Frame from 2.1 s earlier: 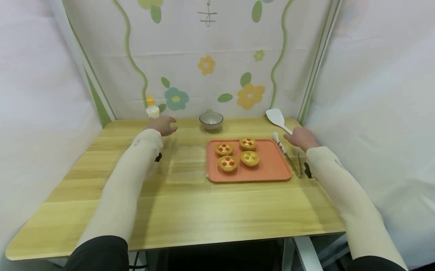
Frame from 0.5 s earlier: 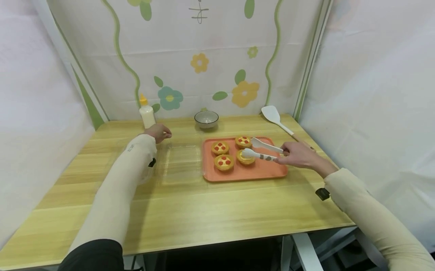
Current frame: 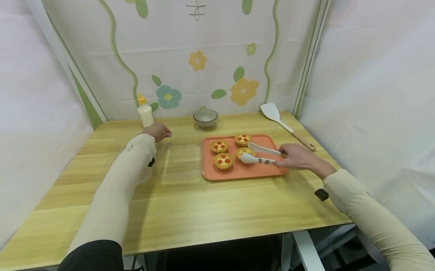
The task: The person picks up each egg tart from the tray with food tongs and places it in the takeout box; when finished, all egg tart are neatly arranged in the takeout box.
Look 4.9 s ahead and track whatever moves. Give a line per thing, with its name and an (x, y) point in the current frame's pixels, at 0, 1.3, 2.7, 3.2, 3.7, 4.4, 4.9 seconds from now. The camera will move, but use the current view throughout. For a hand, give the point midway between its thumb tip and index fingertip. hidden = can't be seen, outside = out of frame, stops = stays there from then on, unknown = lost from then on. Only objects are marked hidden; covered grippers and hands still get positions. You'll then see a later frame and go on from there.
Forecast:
white-tipped food tongs: (273, 157) (212, 150) (195, 159) (233, 148) (248, 162) (247, 161) (237, 139)
egg tart with yellow topping: (245, 155) (186, 153) (170, 169) stops
egg tart with red topping: (223, 161) (223, 161) (223, 161) (223, 161) (223, 161) (222, 160) (212, 137)
right hand: (277, 160) (218, 155) (204, 161) (241, 152) (254, 164) (254, 165) (243, 145)

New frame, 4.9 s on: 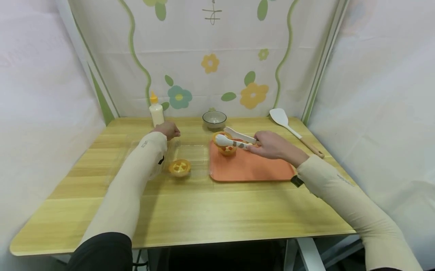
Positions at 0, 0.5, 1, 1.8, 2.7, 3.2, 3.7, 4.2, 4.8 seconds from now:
white-tipped food tongs: (247, 142) (212, 146) (200, 151) (200, 150) (245, 141) (247, 150) (248, 149) (232, 137) (214, 142)
egg tart with red topping: (222, 139) (191, 148) (182, 152) stops
egg tart with red topping: (227, 151) (227, 151) (227, 151) (227, 151) (227, 151) (227, 151) (228, 146) (211, 133) (200, 142)
right hand: (252, 148) (217, 150) (205, 156) (204, 156) (249, 148) (253, 157) (253, 155) (237, 143) (219, 148)

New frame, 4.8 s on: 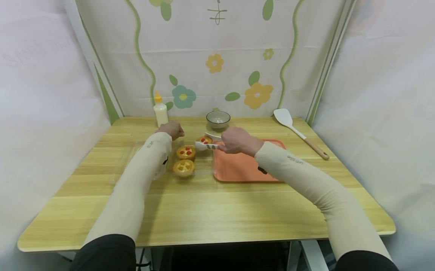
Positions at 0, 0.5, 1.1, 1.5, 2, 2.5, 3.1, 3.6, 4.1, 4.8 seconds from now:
white-tipped food tongs: (219, 142) (214, 144) (222, 137) (254, 135) (268, 145) (269, 147) (268, 148) (253, 141) (224, 149) (212, 154)
egg tart with red topping: (255, 143) (255, 143) (255, 143) (255, 143) (255, 143) (255, 143) (255, 144) (237, 136) (205, 148) (203, 157)
right hand: (224, 148) (220, 150) (228, 144) (260, 143) (274, 151) (274, 154) (275, 156) (258, 148) (233, 154) (221, 158)

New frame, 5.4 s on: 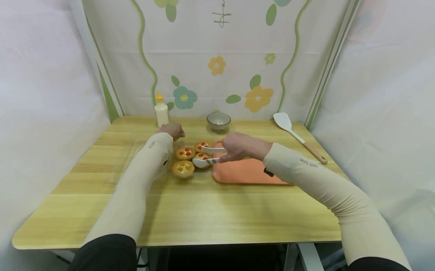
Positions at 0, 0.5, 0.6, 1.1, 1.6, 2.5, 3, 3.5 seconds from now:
white-tipped food tongs: (218, 156) (225, 147) (234, 140) (284, 140) (302, 154) (299, 157) stops
right hand: (225, 160) (231, 152) (240, 147) (283, 150) (300, 156) (273, 151) (230, 156) (226, 144)

